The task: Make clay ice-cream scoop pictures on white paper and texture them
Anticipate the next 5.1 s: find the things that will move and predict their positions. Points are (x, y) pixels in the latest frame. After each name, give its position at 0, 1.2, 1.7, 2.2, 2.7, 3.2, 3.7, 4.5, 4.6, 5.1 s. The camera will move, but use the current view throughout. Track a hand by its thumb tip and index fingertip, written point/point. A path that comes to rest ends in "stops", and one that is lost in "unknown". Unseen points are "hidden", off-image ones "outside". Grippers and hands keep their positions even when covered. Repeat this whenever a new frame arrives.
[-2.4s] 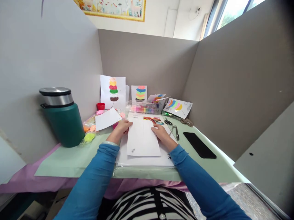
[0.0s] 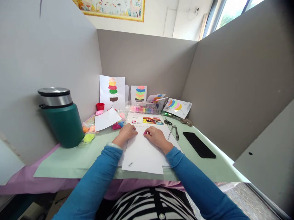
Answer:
metal fork: (171, 131) (171, 131) (171, 131) (171, 131) (171, 131) hidden hidden (166, 124) stops
right hand: (145, 134)/(145, 134) (144, 138)/(145, 131) (143, 141)/(145, 137) (143, 139)/(144, 135) (144, 139)/(146, 136) (168, 131)/(164, 130) (172, 123)/(170, 124) (163, 126)/(164, 130) stops

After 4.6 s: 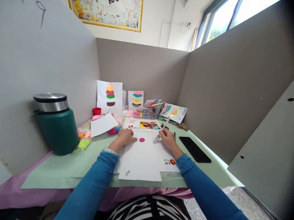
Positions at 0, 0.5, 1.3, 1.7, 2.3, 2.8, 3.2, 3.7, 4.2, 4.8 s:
white paper sheet: (141, 155) (141, 154) (140, 162) stops
metal fork: (163, 129) (163, 129) (164, 129) (168, 120) (150, 130) (149, 130) (148, 129) (147, 128) (147, 128) (149, 126)
right hand: (160, 131)/(161, 135) (161, 130)/(163, 135) (160, 130)/(162, 133) (163, 121)/(164, 122) (148, 133)/(149, 133) (146, 133)/(148, 133) (146, 132)/(148, 133) (145, 131)/(147, 132) (145, 130)/(147, 131) (148, 127)/(150, 128)

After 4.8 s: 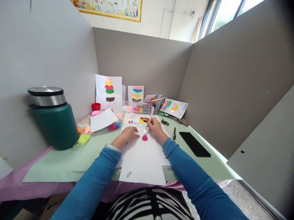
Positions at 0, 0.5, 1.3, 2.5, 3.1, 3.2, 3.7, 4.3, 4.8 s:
metal fork: (150, 121) (149, 125) (150, 123) (153, 123) (158, 121) (156, 122) (154, 118) (152, 123) (154, 124)
right hand: (148, 122)/(150, 124) (148, 126)/(149, 127) (149, 125)/(149, 126) (151, 125)/(151, 126) (156, 124)/(155, 125) (155, 124)/(155, 125) (151, 123)/(151, 125) (150, 124)/(152, 126) (152, 125)/(154, 128)

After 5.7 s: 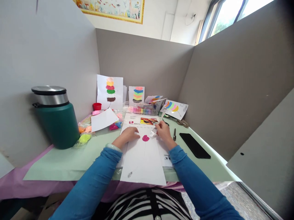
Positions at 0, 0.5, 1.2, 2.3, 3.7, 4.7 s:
metal fork: (159, 123) (144, 121) (138, 125) (152, 120) (153, 121) (149, 122)
right hand: (156, 124)/(158, 127) (145, 128)/(146, 129) (139, 129)/(140, 130) (148, 125)/(151, 126) (150, 124)/(152, 126) (147, 125)/(149, 127)

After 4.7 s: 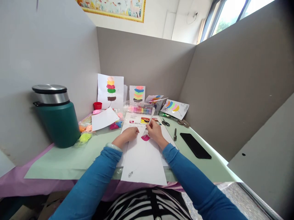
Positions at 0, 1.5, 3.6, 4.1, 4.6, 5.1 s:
metal fork: (150, 122) (151, 125) hidden (141, 122) (147, 119) (148, 123)

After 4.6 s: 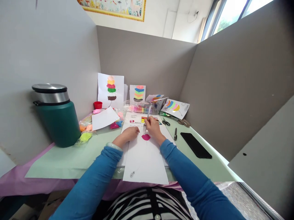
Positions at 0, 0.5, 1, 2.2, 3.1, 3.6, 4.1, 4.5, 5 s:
metal fork: (147, 118) (148, 123) (148, 123) (148, 122) (158, 122) (153, 125) (160, 123) (154, 124) (155, 123)
right hand: (145, 121)/(147, 124) (145, 129)/(147, 129) (146, 130)/(147, 130) (146, 128)/(148, 129) (155, 128)/(155, 129) (151, 130)/(153, 131) (156, 128)/(157, 129) (151, 129)/(153, 130) (153, 127)/(155, 129)

